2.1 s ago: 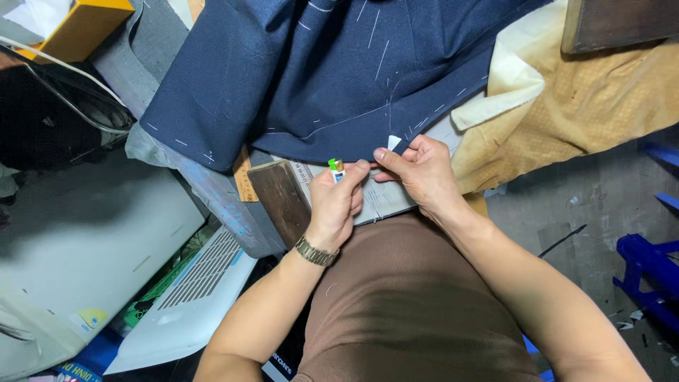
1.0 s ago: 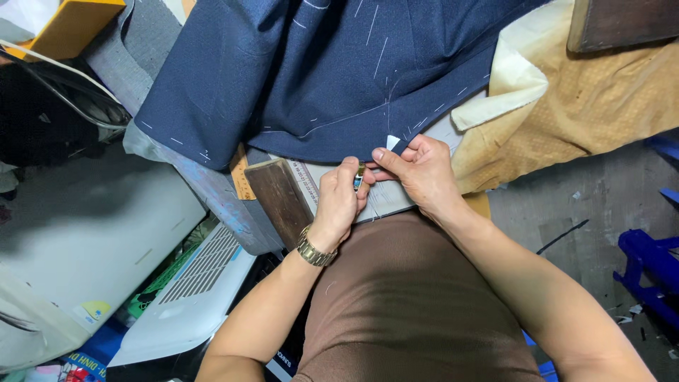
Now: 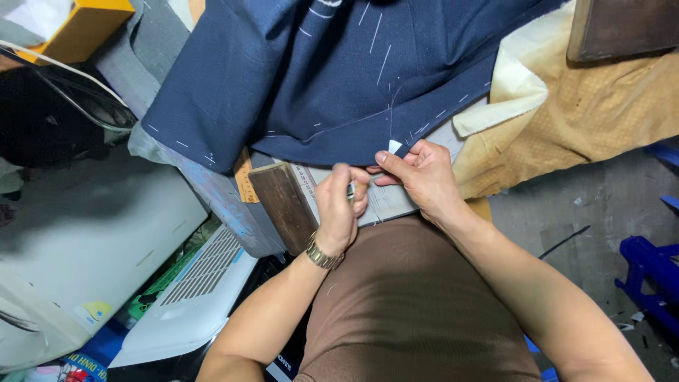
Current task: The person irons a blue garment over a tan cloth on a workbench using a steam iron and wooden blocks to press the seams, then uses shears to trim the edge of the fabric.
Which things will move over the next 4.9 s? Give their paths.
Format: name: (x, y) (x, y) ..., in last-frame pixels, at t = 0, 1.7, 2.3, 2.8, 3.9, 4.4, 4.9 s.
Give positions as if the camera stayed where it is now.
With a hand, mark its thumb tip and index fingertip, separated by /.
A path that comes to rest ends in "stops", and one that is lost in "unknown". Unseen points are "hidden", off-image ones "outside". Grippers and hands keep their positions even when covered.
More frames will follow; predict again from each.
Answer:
navy blue jacket: (339, 80) outside stops
tan pressing cloth: (564, 106) (564, 106) (606, 106) (585, 114) (535, 94) (355, 159) outside
dark wooden block: (626, 28) (626, 28) (626, 28) (626, 28) outside outside outside
left hand: (346, 165)/(365, 178) (354, 104)/(341, 79) outside (657, 93)/(651, 63) (564, 120)/(538, 118) (351, 196)/(358, 206) (226, 66)/(229, 53)

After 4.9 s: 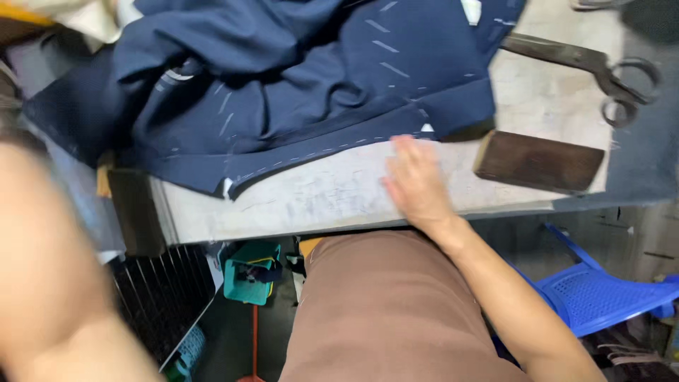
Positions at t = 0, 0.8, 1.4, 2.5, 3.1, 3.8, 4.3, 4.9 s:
navy blue jacket: (286, 74) (286, 74) (286, 74) (286, 74) (346, 115) (358, 117) (360, 121) (365, 120)
dark wooden block: (539, 162) (539, 162) (530, 157) (584, 150) stops
large tailor's shears: (584, 62) (584, 62) (584, 62) (583, 59) (530, 175) (511, 169) (506, 169) (504, 169)
left hand: (65, 82)/(73, 74) (289, 195)/(256, 176) (284, 189)/(259, 175) (445, 143)/(436, 132) (420, 118)/(416, 117) stops
right hand: (383, 181)/(387, 167) (391, 180)/(399, 170) (507, 181)/(523, 157) (632, 103)/(626, 69) (559, 216)/(565, 213) (531, 211)/(537, 176) (518, 213)/(534, 170) (512, 217)/(530, 171)

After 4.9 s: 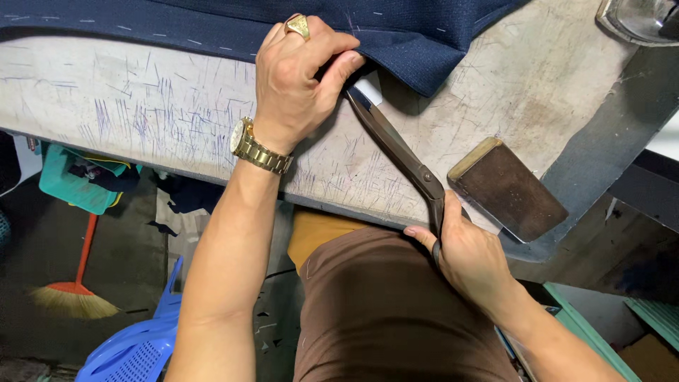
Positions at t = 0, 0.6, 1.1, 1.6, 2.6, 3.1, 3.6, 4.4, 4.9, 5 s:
navy blue jacket: (276, 19) (275, 1) outside outside outside outside outside outside outside outside
large tailor's shears: (426, 178) (428, 183) (450, 211) (475, 215) (197, 223) (70, 211) outside (2, 162) stops
left hand: (359, 48)/(354, 49) (360, 50)/(353, 49) (356, 69)/(358, 39) (380, 165)/(378, 168) outside (6, 58)/(20, 51) (64, 102)/(24, 37) outside/(11, 78) (18, 89)/(21, 83) (20, 87)/(20, 82)
right hand: (409, 234)/(449, 191) (413, 236)/(438, 208) (444, 259)/(453, 246) (450, 272)/(445, 240) (185, 266)/(199, 246) (11, 267)/(46, 244) outside outside outside outside

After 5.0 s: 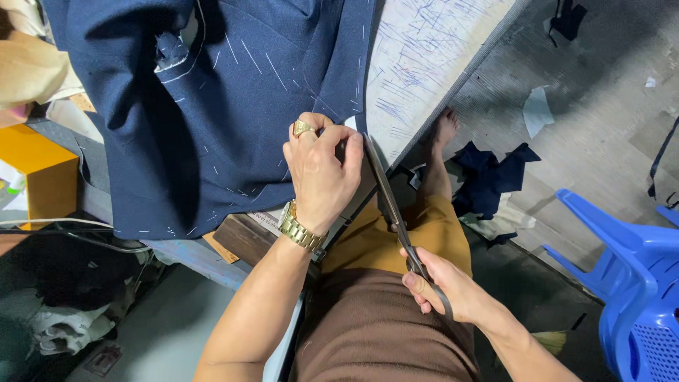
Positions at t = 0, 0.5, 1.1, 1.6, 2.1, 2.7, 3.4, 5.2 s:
navy blue jacket: (217, 101) (214, 103) (216, 104) (216, 100) (211, 88) (211, 88) outside outside
large tailor's shears: (396, 221) (395, 220) (390, 211) (402, 218) (552, 239) outside outside outside
left hand: (357, 135)/(353, 139) (356, 133)/(353, 140) (353, 137)/(352, 144) (353, 139)/(352, 146) (428, 233)/(439, 220) (414, 158)/(390, 125) (274, 180)/(265, 174) (256, 12)/outside
right hand: (402, 276)/(397, 260) (400, 271)/(395, 259) (394, 261)/(389, 250) (410, 275)/(408, 261) (518, 283)/(513, 271) (646, 27)/(673, 34) outside outside

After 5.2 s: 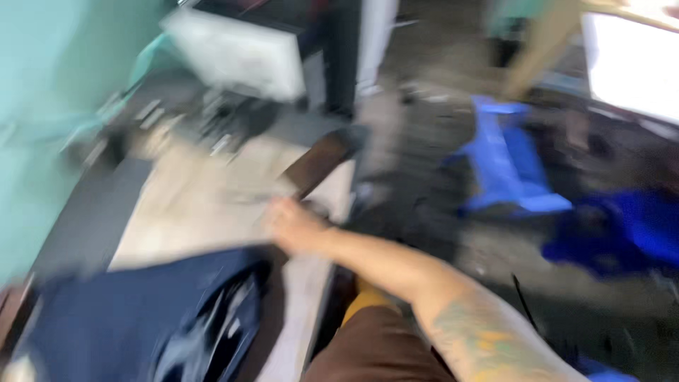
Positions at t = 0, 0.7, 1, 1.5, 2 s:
navy blue jacket: (149, 324) (151, 379) (142, 373) outside outside
left hand: outside/(156, 371) outside outside unknown
right hand: (269, 226)/(265, 220) (251, 266)/(250, 237) (248, 242)/(246, 248) (148, 198)/(122, 215) (177, 126)/(178, 132)

